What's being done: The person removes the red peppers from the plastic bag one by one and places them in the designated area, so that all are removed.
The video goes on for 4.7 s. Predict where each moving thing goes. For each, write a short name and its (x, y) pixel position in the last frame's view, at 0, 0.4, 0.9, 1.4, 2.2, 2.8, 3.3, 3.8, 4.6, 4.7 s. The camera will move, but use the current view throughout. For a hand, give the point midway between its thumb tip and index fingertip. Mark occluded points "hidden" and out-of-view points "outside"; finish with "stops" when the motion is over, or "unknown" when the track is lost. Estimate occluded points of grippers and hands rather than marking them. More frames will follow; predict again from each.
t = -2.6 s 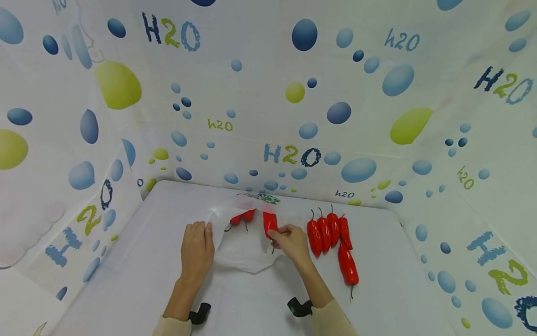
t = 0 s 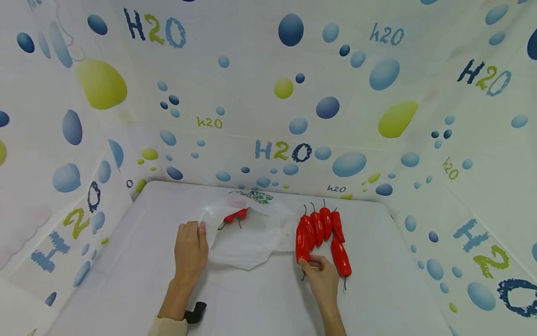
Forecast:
red pepper: (303, 242) (314, 248) (323, 253) (327, 255) (326, 259) stops
right hand: (298, 257) (307, 261) (317, 267) (321, 269) (323, 273) (325, 272) (321, 261) (311, 251) (283, 235) (280, 235)

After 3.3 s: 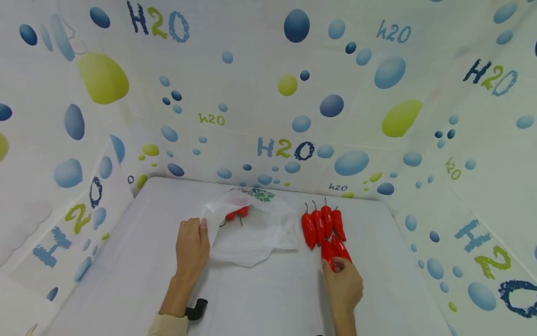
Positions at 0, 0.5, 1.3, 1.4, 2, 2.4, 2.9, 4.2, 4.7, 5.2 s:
right hand: (323, 260) (312, 249) (285, 233) (282, 233) (266, 227) (257, 223) (249, 220) (238, 215) stops

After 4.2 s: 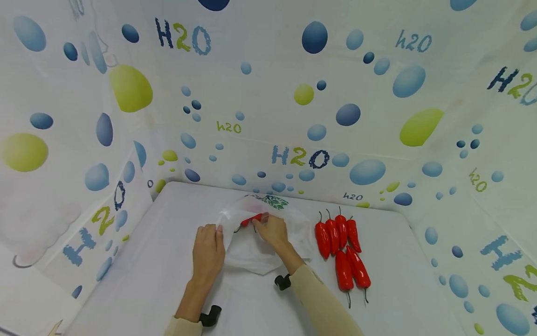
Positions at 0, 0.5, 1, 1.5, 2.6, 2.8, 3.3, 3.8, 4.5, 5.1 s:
red pepper: (258, 217) (262, 217) (262, 216) (261, 217) (267, 220) (268, 220) (273, 223) (277, 227) (284, 231) (288, 234)
right hand: (251, 221) (251, 221) (252, 222) (254, 223) (264, 222) (266, 223) (271, 228) (275, 234) (282, 239) (287, 245)

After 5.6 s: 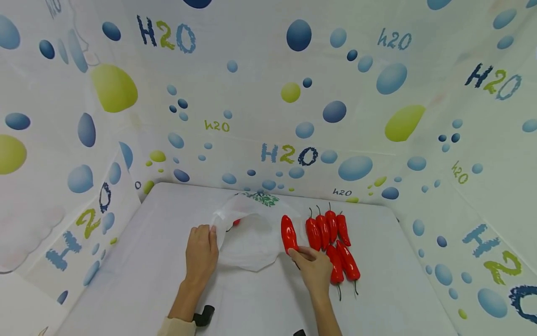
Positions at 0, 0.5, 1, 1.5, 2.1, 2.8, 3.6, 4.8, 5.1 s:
red pepper: (289, 234) (301, 241) (309, 247) (314, 254) (322, 262) (328, 266) (331, 269) stops
right hand: (288, 246) (300, 254) (305, 260) (311, 266) (317, 273) (325, 281) (330, 285) (296, 248) (285, 242)

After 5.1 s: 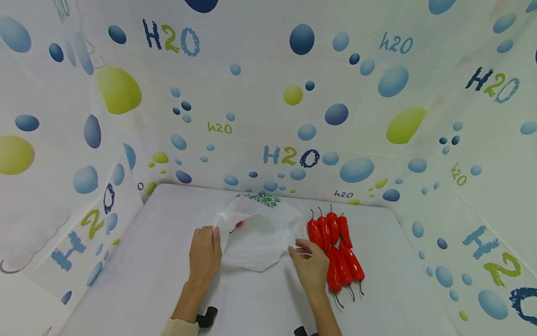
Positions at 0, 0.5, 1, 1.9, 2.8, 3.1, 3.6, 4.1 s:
right hand: (287, 243) (273, 233) (261, 229) (246, 226) (234, 225) (235, 223) stops

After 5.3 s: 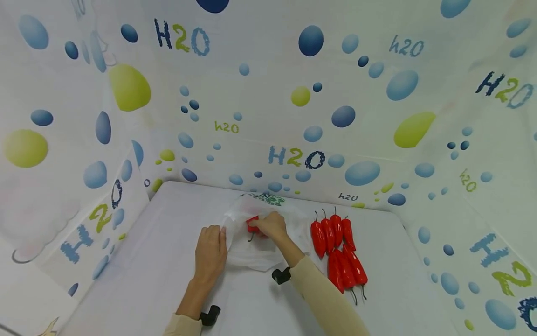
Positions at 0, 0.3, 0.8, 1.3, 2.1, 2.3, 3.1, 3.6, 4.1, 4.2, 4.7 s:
red pepper: (253, 224) (255, 225) (258, 226) (262, 229) (270, 236) (273, 238) (287, 247) (295, 253) (305, 257) (308, 257) (319, 264)
right hand: (249, 225) (251, 226) (253, 230) (257, 234) (267, 245) (269, 248) (281, 257) (290, 264) (298, 269) (301, 269) (312, 275)

